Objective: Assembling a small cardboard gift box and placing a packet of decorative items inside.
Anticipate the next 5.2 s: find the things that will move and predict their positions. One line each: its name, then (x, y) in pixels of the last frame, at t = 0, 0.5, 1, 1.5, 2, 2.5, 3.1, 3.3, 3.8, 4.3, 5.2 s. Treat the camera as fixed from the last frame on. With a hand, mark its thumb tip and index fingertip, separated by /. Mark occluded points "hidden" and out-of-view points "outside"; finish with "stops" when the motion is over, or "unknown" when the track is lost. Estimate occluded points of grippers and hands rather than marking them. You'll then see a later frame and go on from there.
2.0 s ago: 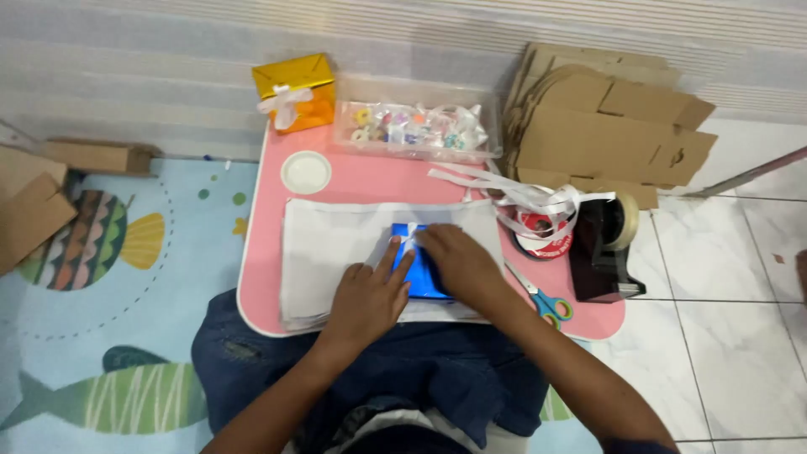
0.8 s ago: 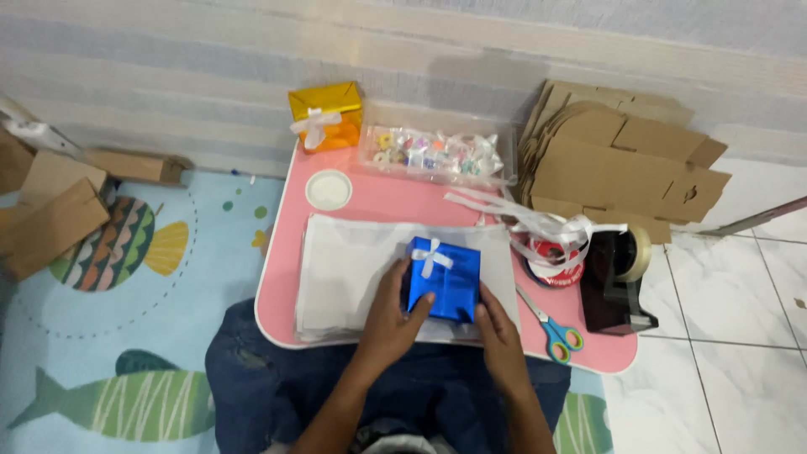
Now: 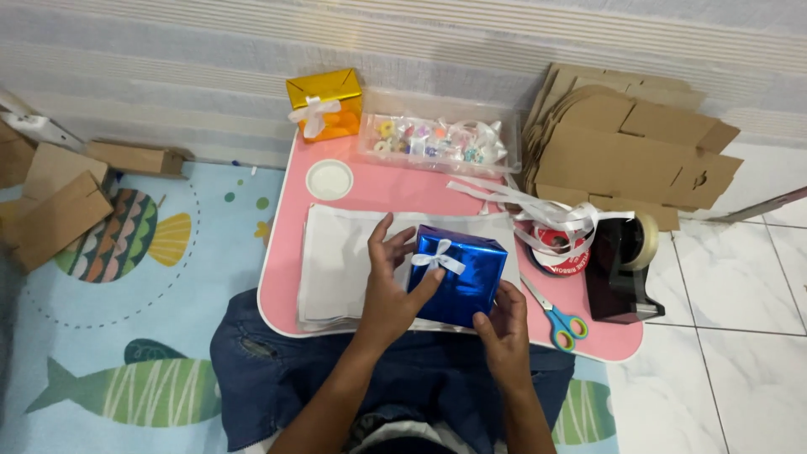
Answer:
blue foil gift box with white bow: (456, 276) (453, 280) (463, 278) (462, 273) (452, 279) (452, 284) (448, 275) (451, 260) (427, 264) (297, 154) (318, 143)
left hand: (439, 271)/(393, 217) (440, 263)/(392, 213) (423, 268)/(387, 222) (430, 297)/(412, 252) (424, 308)/(405, 263) (432, 317)/(409, 269) (421, 307)/(401, 262) (422, 296)/(398, 238) (387, 294)/(390, 244) (299, 194)/(258, 154) (314, 175)/(285, 136)
right hand: (479, 316)/(498, 282) (471, 323)/(493, 287) (484, 320)/(507, 288) (486, 309)/(502, 278) (509, 306)/(511, 275) (444, 308)/(455, 266) (496, 272)/(512, 238) (478, 274)/(485, 262) (475, 293)/(489, 242) (473, 286)/(475, 258) (475, 285)/(473, 261)

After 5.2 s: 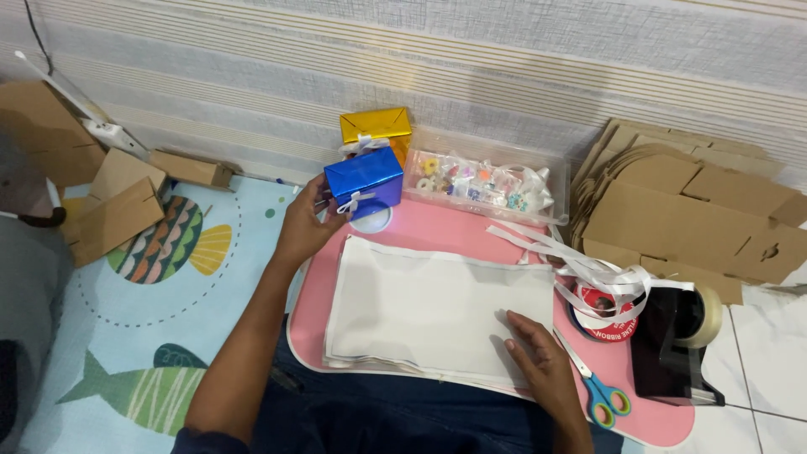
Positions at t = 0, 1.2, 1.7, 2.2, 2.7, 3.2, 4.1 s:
left hand: (356, 213)/(332, 172) (356, 218)/(332, 178) (348, 221)/(323, 166) (360, 132)/(366, 122) (373, 133)/(369, 126) (352, 117)/(360, 110) (353, 219)/(336, 185)

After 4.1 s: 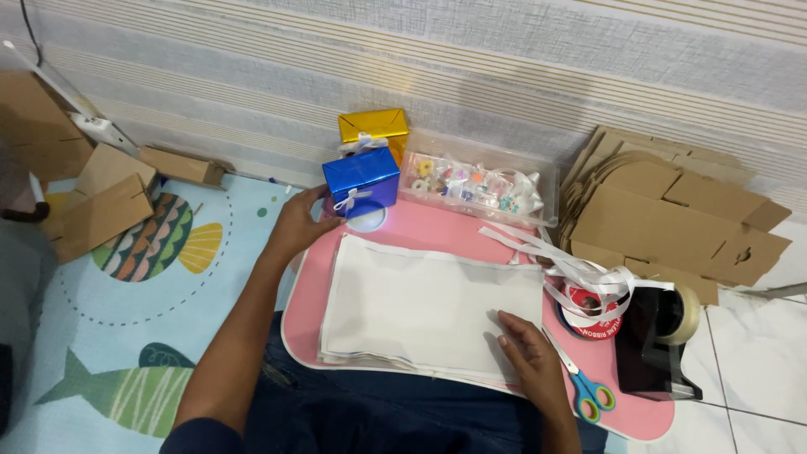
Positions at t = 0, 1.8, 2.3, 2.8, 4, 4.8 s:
flat brown cardboard box blank: (668, 230) (668, 230) (668, 230) (668, 230) (661, 231) (754, 147)
right hand: (501, 340)/(500, 316) outside (694, 213)/(710, 192) (715, 207)/(708, 179) (737, 215)/(718, 182) outside

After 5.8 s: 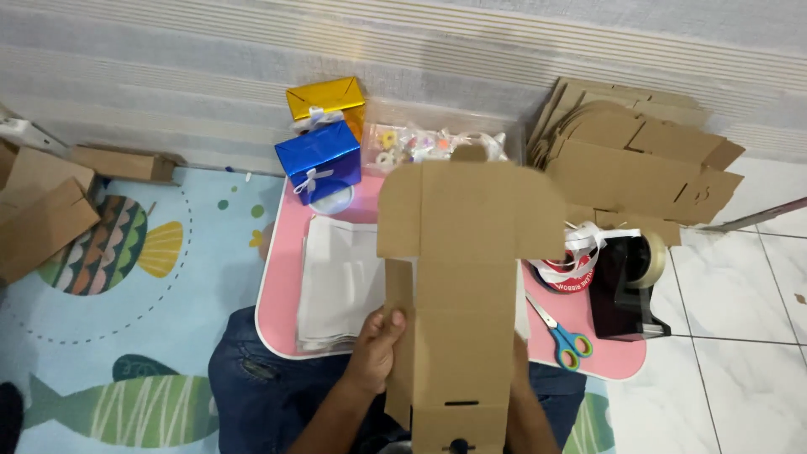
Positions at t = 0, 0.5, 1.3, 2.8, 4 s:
flat brown cardboard box blank: (464, 303) (470, 330) (452, 365) (446, 347) (484, 335)
left hand: (401, 313)/(424, 303) (415, 345)/(412, 305) (399, 299)/(423, 294) (408, 336)/(400, 304) (399, 362)/(428, 347)
right hand: (544, 294)/(504, 292) (537, 297)/(531, 297) (513, 309)/(482, 284) (532, 321)/(516, 310) (588, 339)/(578, 317)

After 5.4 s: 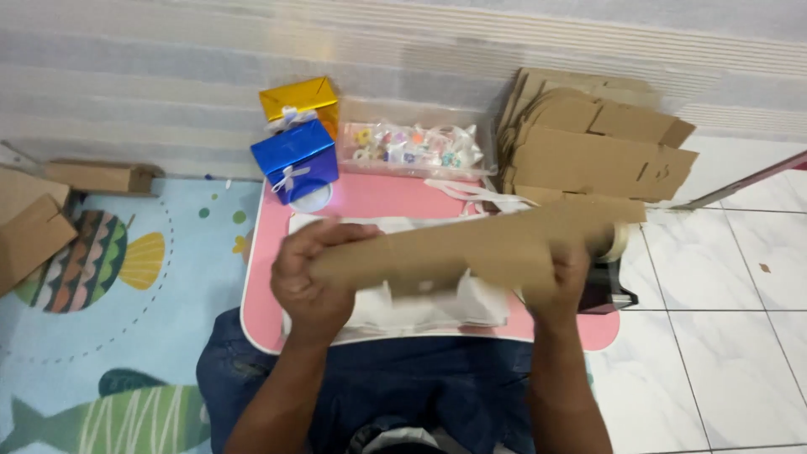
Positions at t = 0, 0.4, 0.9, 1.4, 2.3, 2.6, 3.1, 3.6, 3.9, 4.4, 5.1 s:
flat brown cardboard box blank: (454, 252) (421, 276) (411, 288) (414, 277) stops
left hand: (355, 254)/(341, 225) (381, 257)/(342, 216) (368, 296)/(339, 244) (375, 274)/(369, 241) (425, 306)/(405, 253) (425, 306)/(404, 252) (405, 301)/(381, 253) (367, 306)/(329, 259) (385, 310)/(351, 259) (397, 294)/(383, 255) (379, 295)/(349, 253)
right hand: (519, 224)/(526, 238) (484, 265)/(493, 251) (458, 280)/(463, 244) (469, 267)/(490, 233) (424, 287)/(442, 246) (432, 254)/(435, 221) (465, 254)/(473, 232) (465, 301)/(488, 268) (460, 292)/(470, 267) (439, 284)/(446, 252) (452, 282)/(468, 249)

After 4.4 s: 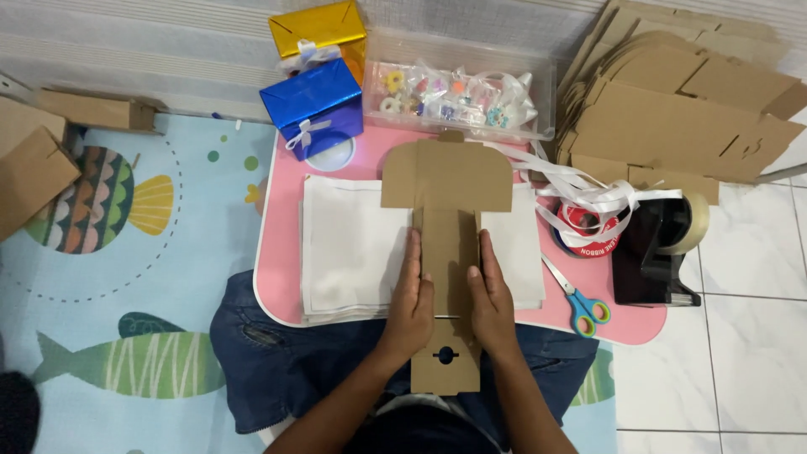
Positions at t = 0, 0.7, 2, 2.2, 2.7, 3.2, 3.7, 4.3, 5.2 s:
clear packet of yellow and orange decorations: (393, 81) (393, 81) (396, 89) (396, 64) (467, 273) (459, 297) (457, 288) (454, 296) (457, 302)
left hand: (427, 279)/(414, 233) (409, 283)/(376, 230) (371, 263)/(352, 225) (371, 265)/(353, 226) (418, 296)/(421, 254) (449, 303)/(448, 279) (449, 309)/(434, 272) (452, 317)/(439, 280) (462, 327)/(446, 287)
right hand: (476, 270)/(486, 233) (491, 269)/(511, 231) (408, 94)/(396, 75) (398, 75)/(392, 56) (460, 270)/(475, 272) (488, 295)/(496, 266) (467, 304)/(484, 271) (465, 312)/(476, 279) (477, 303)/(477, 309)

